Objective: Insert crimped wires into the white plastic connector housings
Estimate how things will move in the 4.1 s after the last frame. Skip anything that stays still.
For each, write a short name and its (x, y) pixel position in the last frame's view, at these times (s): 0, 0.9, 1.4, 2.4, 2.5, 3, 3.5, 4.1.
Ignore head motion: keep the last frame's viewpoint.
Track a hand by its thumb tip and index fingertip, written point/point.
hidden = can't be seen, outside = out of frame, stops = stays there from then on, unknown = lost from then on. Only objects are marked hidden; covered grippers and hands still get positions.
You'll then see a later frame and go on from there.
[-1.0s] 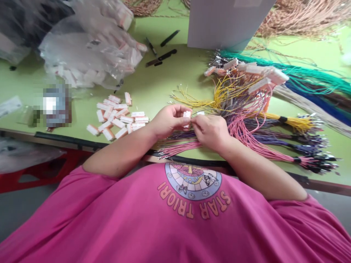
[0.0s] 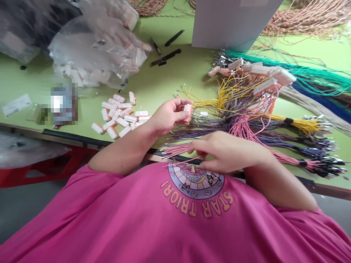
white and orange connector housing: (188, 113) (190, 114) (190, 115) (190, 115) (190, 112) (302, 96) (281, 94) (290, 87)
pink crimped wire: (191, 159) (201, 123) (196, 124) (195, 124) (196, 121) hidden hidden hidden
left hand: (192, 115)/(192, 105) (195, 113)/(195, 106) (198, 115)/(193, 108) (197, 116)/(193, 107) (194, 112)/(191, 103) (191, 145)/(199, 141) (149, 113)/(153, 109) (152, 117)/(148, 114)
right hand: (198, 162)/(189, 157) (202, 124)/(199, 130) (199, 125)/(200, 129) (196, 123)/(197, 130) (196, 122)/(197, 128) (306, 106)/(314, 105) (277, 109)/(280, 110) (215, 107)/(208, 107)

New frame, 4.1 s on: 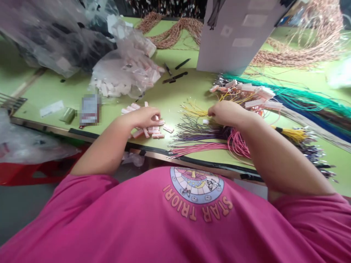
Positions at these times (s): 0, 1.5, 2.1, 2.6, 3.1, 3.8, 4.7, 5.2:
white and orange connector housing: (159, 122) (190, 116) (193, 124) (193, 127) (193, 127) (187, 115) (184, 112) (188, 116)
white and orange connector housing: hidden (179, 114) (186, 122) (187, 124) (186, 124) (180, 114) (177, 112) (180, 115)
left hand: (162, 123)/(158, 120) (192, 118)/(188, 113) (199, 124)/(196, 118) (200, 129)/(196, 124) (199, 130)/(198, 124) (193, 117)/(190, 111) (187, 113)/(186, 106) (192, 116)/(189, 110)
right hand: (216, 116)/(210, 116) (205, 123)/(200, 126) (209, 120)/(205, 124) (203, 125)/(201, 129) (203, 124)/(201, 128) (211, 116)/(206, 117) (212, 131)/(210, 133) (199, 142)/(192, 140)

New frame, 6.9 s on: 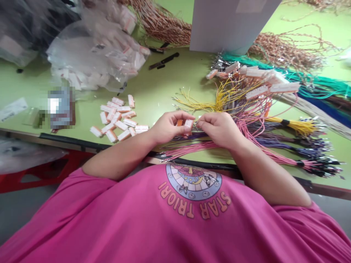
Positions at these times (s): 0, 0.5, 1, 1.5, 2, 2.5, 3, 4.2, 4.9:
white and orange connector housing: (188, 126) (187, 126) (187, 123) (188, 127) (187, 122) (178, 109) (178, 110) (186, 123) (189, 127)
white and orange connector housing: (180, 123) (179, 122) (178, 120) (180, 123) (178, 119) (169, 108) (170, 109) (178, 120) (180, 123)
left hand: (194, 130)/(193, 121) (195, 129)/(192, 121) (194, 127)/(191, 118) (195, 131)/(194, 122) (193, 123)/(190, 115) (181, 111)/(181, 101) (181, 112)/(182, 102) (193, 127)/(190, 117) (194, 132)/(193, 122)
right hand: (199, 122)/(200, 130) (195, 124)/(195, 131) (196, 122)/(194, 127) (197, 124)/(194, 129) (197, 120)/(193, 122) (203, 133)/(202, 136) (198, 132)/(198, 134) (197, 125)/(195, 130) (193, 129)/(191, 135)

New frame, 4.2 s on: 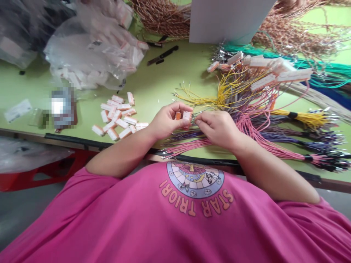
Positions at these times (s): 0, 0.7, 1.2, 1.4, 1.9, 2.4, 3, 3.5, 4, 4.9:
white and orange connector housing: (187, 118) (189, 123) (188, 120) (188, 119) (181, 110) (181, 110) (186, 117) (186, 117) (187, 121) (184, 113)
white and orange connector housing: (178, 115) (180, 119) (179, 117) (179, 116) (173, 108) (174, 109) (176, 125) (178, 115) (179, 119) (176, 112)
left hand: (194, 123)/(190, 112) (195, 128)/(194, 118) (195, 124)/(191, 115) (194, 123)/(191, 113) (185, 111)/(184, 102) (185, 112)/(185, 102) (191, 118)/(192, 109) (192, 119)/(189, 108) (194, 123)/(191, 115) (188, 118)/(188, 105)
right hand: (198, 120)/(196, 126) (194, 125)/(192, 131) (198, 106)/(196, 120) (200, 104)/(198, 118) (208, 132)/(207, 136) (206, 129)/(206, 132) (202, 121)/(196, 122) (201, 120)/(199, 124) (194, 124)/(194, 129) (198, 152)/(190, 151)

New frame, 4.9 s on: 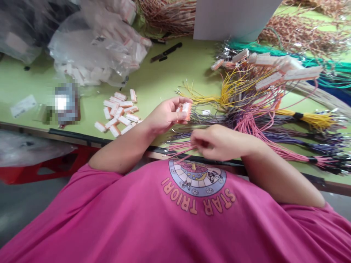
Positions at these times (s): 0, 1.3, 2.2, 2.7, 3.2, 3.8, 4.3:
white and orange connector housing: (186, 111) (189, 118) (287, 101) (291, 76) stops
white and orange connector housing: (179, 110) (181, 117) (187, 127) (187, 120) (185, 114) stops
pink crimped wire: (188, 151) (193, 125) hidden hidden hidden hidden hidden
yellow crimped wire: hidden hidden hidden hidden (208, 99) (197, 106) (200, 111)
left hand: (191, 117)/(191, 103) (196, 122)/(192, 111) (193, 124)/(196, 120) (191, 130)/(194, 117) (191, 120)/(193, 109) (190, 111)/(189, 108) (191, 116)/(187, 103)
right hand: (200, 151)/(191, 150) (195, 129)/(195, 133) (280, 120)/(285, 120) (322, 80)/(328, 84) (215, 99)/(213, 99) (198, 109)/(191, 111) (203, 112)/(199, 120)

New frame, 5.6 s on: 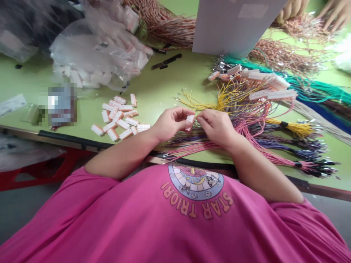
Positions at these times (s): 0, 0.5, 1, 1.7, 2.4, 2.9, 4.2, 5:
white and orange connector housing: (190, 121) (181, 110) (184, 112) (184, 114) (190, 123) (191, 127) (190, 123) (182, 111)
left hand: (194, 124)/(193, 116) (184, 111)/(183, 102) (188, 115)/(186, 107) (187, 116)/(186, 107) (195, 124)/(194, 116) (198, 130)/(194, 121) (197, 126)/(194, 118) (186, 113)/(184, 104)
right hand: (199, 117)/(196, 122) (206, 122)/(206, 126) (201, 124)/(200, 125) (209, 135)/(211, 141) (202, 120)/(201, 126) (197, 124)/(196, 129) (197, 120)/(196, 125) (199, 131)/(198, 133)

